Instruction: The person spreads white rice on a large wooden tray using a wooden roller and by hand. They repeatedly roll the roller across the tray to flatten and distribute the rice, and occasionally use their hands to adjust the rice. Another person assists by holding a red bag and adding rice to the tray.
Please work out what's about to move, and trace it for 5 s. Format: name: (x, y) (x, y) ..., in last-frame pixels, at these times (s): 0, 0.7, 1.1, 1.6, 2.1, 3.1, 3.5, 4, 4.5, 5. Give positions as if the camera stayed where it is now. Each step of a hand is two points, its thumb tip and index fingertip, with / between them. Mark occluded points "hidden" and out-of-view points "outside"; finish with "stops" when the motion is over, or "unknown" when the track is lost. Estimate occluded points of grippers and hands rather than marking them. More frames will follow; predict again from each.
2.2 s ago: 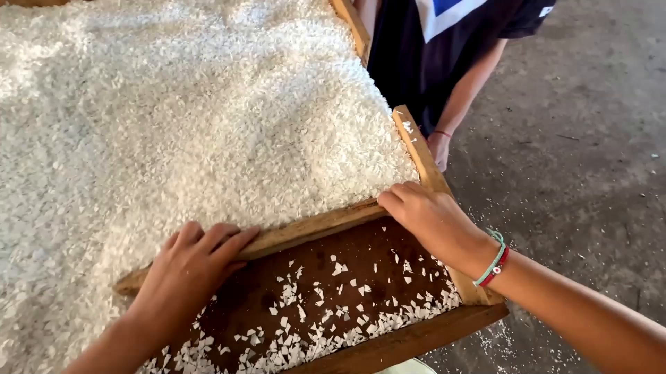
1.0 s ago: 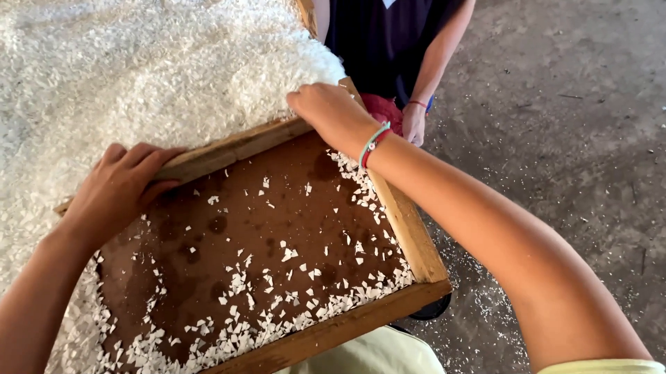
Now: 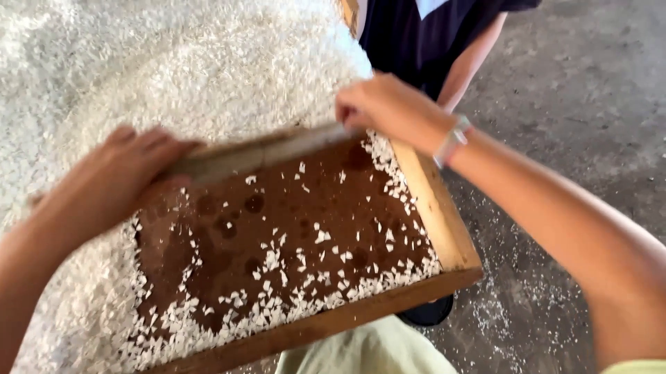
wooden plank: (213, 164) (258, 178) (249, 151) (259, 110) (177, 106) (20, 186) hidden hidden hidden hidden
left hand: (169, 174)/(196, 149) (196, 183)/(235, 160) (212, 160)/(225, 139) (234, 127)/(240, 96) (100, 150)/(110, 112) (164, 57)/(166, 42) (193, 50)/(207, 45) unknown
right hand: (342, 125)/(344, 130) (381, 161)/(374, 168) (354, 130)/(354, 130) (367, 77)/(360, 75) (312, 91)/(289, 45) (389, 278)/(381, 261) (388, 264)/(379, 253) unknown

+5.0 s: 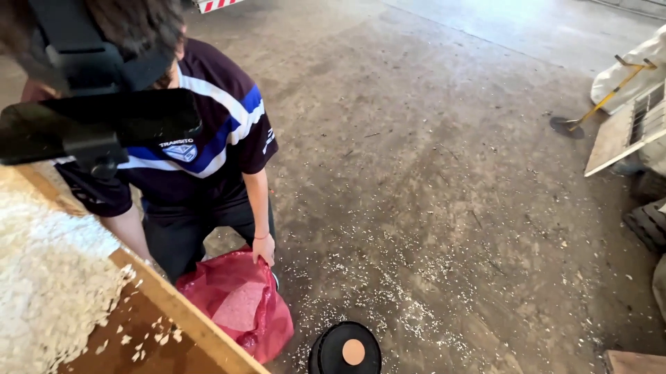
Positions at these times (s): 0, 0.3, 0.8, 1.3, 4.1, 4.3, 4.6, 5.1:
red plastic bag: (237, 306) (237, 306) (237, 306) (237, 306) (235, 284) (226, 282) (232, 291) (243, 289)

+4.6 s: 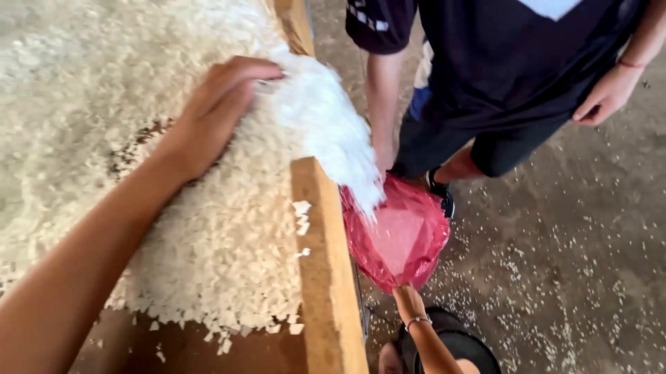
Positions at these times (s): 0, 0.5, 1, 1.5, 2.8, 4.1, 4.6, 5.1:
red plastic bag: (398, 233) (414, 241) (403, 239) (392, 229) (377, 222) stops
left hand: (249, 84)/(278, 75) (266, 242)/(258, 181) (316, 297)/(281, 201) (259, 224)/(286, 132) (250, 302)/(305, 268) (185, 251)/(97, 144) (246, 218)/(215, 93) (289, 181)/(301, 73)
right hand: (402, 295)/(398, 296) (400, 287)/(388, 272) (403, 306)/(397, 296) (389, 306)/(394, 291) outside unknown

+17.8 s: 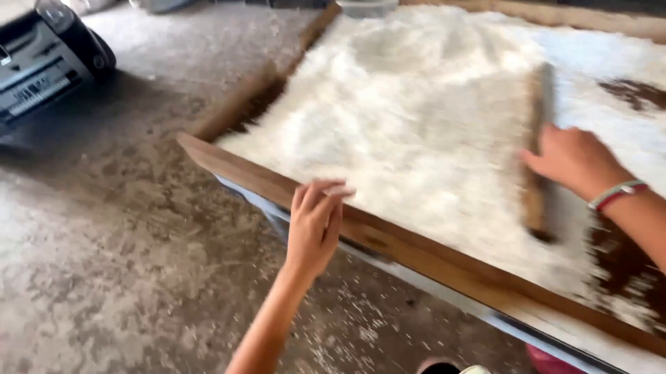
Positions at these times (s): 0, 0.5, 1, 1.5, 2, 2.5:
wooden plank: (539, 154) (439, 110) (351, 72) (273, 39) (266, 64) (299, 87)
left hand: (337, 203)/(354, 193) (175, 88)/(196, 93) (196, 34)/(205, 40) (258, 12)/outside (272, 51)/(291, 60) (300, 76)/(316, 72)

